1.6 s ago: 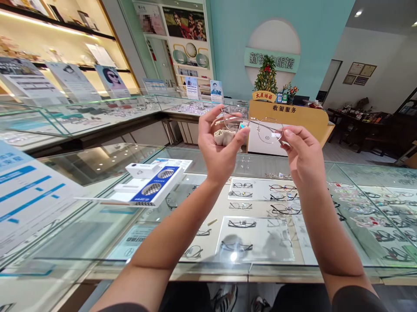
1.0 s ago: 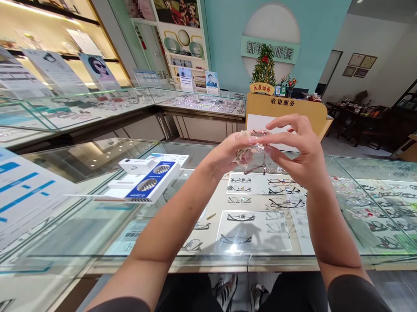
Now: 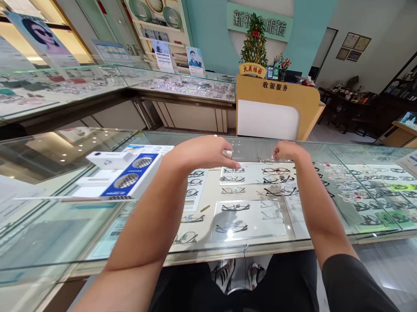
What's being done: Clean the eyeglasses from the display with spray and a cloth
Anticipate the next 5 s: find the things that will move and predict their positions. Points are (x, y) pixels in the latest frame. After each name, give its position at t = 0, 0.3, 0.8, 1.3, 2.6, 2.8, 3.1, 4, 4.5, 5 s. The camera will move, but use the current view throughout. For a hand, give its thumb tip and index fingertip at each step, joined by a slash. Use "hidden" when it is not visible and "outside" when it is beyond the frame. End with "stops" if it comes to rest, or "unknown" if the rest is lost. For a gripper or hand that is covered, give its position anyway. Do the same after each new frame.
thin round metal-framed eyeglasses: hidden hidden hidden (267, 161) (248, 127) (247, 125) (250, 125) (265, 132) (270, 121) (262, 121)
beige cleaning cloth: (227, 153) (227, 154) (227, 153) (228, 151) hidden hidden hidden (207, 104) hidden (237, 125)
left hand: (240, 166)/(227, 164) (240, 167)/(227, 165) (239, 166)/(226, 165) (242, 164)/(230, 164) (250, 129)/(244, 128) (251, 128)/(243, 126) (255, 126)/(245, 124) (226, 114)/(230, 116) (252, 115)/(244, 119) (255, 110)/(240, 120)
right hand: (278, 160)/(274, 160) (278, 165)/(273, 164) (278, 165)/(274, 165) (276, 159)/(271, 158) (257, 133)/(246, 134) (257, 131)/(248, 131) (251, 123)/(253, 127) (264, 132)/(271, 138) (270, 118)/(274, 126) (263, 122)/(266, 129)

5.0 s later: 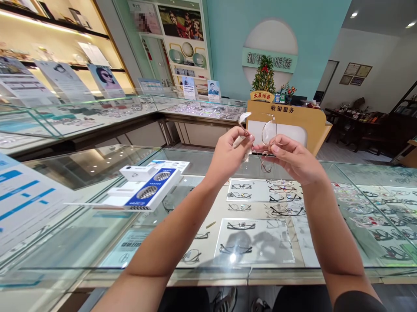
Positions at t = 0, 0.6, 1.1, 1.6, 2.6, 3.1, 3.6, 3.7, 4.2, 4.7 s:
thin round metal-framed eyeglasses: (268, 144) (287, 130) (301, 123) (302, 123) (296, 128) (261, 145) (257, 149) (258, 149) (273, 136) (270, 135)
beige cleaning cloth: (246, 154) (240, 152) (252, 161) (241, 201) stops
small white spray bottle: (225, 168) (225, 168) (225, 168) (225, 168) (230, 148) (232, 138) (237, 140) (237, 140) (247, 146) (251, 151)
left hand: (262, 135)/(249, 143) (250, 132)/(238, 138) (252, 156)/(251, 155) (250, 195)/(249, 188) unknown
right hand: (268, 146)/(271, 150) (279, 128)/(271, 126) (304, 121)/(298, 130) (301, 122)/(302, 132) (295, 126)/(297, 135) (258, 143)/(264, 149) (252, 149)/(257, 154) (251, 149)/(257, 154) (268, 135)/(272, 141) (266, 137)/(271, 142)

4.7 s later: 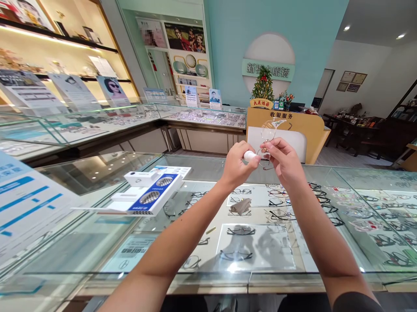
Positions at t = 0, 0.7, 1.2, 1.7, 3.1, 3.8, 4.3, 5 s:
thin round metal-framed eyeglasses: (268, 141) (257, 159) (271, 171) (272, 175) (265, 179) (257, 188) stops
beige cleaning cloth: (240, 206) (240, 206) (240, 206) (240, 206) (245, 186) (251, 202) stops
small white spray bottle: (250, 157) (234, 151) (215, 168) (217, 176) stops
left hand: (262, 152)/(252, 159) (244, 141)/(239, 153) (222, 172)/(221, 168) (222, 182)/(218, 176) (239, 182)/(230, 185) (258, 200)/(250, 195) (258, 203)/(255, 207) (260, 208)/(258, 202)
right hand: (264, 143)/(269, 148) (251, 162)/(258, 164) (270, 175)/(275, 176) (271, 179)/(274, 180) (264, 179)/(267, 183) (255, 189)/(258, 194) stops

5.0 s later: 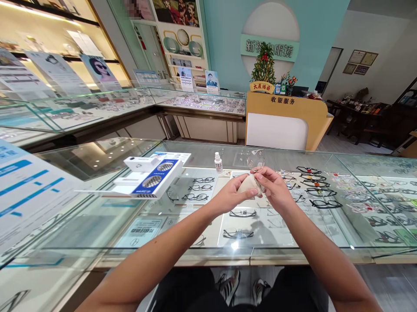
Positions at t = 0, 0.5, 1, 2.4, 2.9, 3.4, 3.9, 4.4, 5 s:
thin round metal-framed eyeglasses: (255, 172) (256, 172) (255, 173) (247, 185) (246, 185) (248, 188) (246, 193) (260, 176) (258, 176)
beige cleaning cloth: (250, 186) (250, 187) (246, 187) (241, 176) (242, 177) (239, 182) (238, 185) (220, 165) (205, 179)
left hand: (261, 190)/(259, 186) (259, 187)/(258, 189) (254, 180)/(252, 188) (243, 167)/(242, 179) (253, 183)/(247, 176) (243, 173)/(241, 184) (250, 180)/(240, 185) (226, 158)/(218, 171) (211, 156)/(205, 160)
right hand: (256, 174)/(257, 179) (256, 174)/(257, 178) (255, 178)/(254, 182) (245, 183)/(252, 189) (244, 186)/(250, 190) (246, 188)/(247, 194) (244, 192)/(245, 197) (265, 171)/(264, 179) (261, 174)/(260, 180)

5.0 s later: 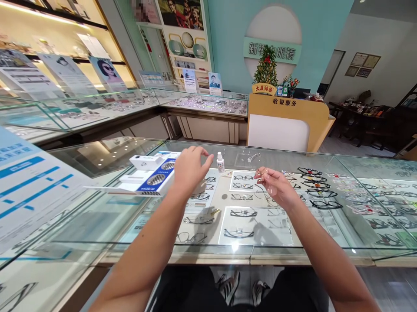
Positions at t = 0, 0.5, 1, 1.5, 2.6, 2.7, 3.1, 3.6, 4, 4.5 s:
thin round metal-framed eyeglasses: (259, 176) (255, 185) (256, 178) (265, 113) (268, 111) stops
beige cleaning cloth: (207, 177) (194, 188) (194, 188) hidden hidden hidden hidden hidden hidden hidden
left hand: (214, 156)/(207, 160) (252, 186)/(250, 163) (256, 183)/(251, 160) (258, 120)/(231, 101) (257, 124)/(237, 101) stops
right hand: (262, 173)/(261, 180) (255, 185)/(257, 191) (261, 178)/(263, 186) (278, 139)/(289, 109) (283, 125)/(292, 109) (285, 125)/(293, 109) (288, 123)/(298, 109) (291, 121)/(300, 110) (288, 123)/(297, 111) (288, 123)/(296, 111)

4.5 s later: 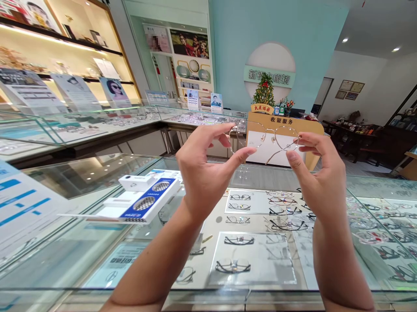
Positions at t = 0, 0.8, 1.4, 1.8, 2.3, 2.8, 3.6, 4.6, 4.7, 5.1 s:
left hand: (258, 151)/(238, 127) (252, 146)/(234, 125) (256, 149)/(230, 119) (256, 149)/(230, 118) (253, 144)/(236, 121) (252, 148)/(228, 122) (254, 144)/(236, 125) (254, 146)/(235, 121) stops
right hand: (287, 150)/(295, 137) (283, 152)/(297, 129) (281, 150)/(293, 132) (281, 151)/(295, 130) (282, 152)/(296, 131) (281, 147)/(291, 130) (296, 138)/(294, 139) (292, 138)/(291, 141) (293, 138)/(292, 141) (296, 143)/(296, 140)

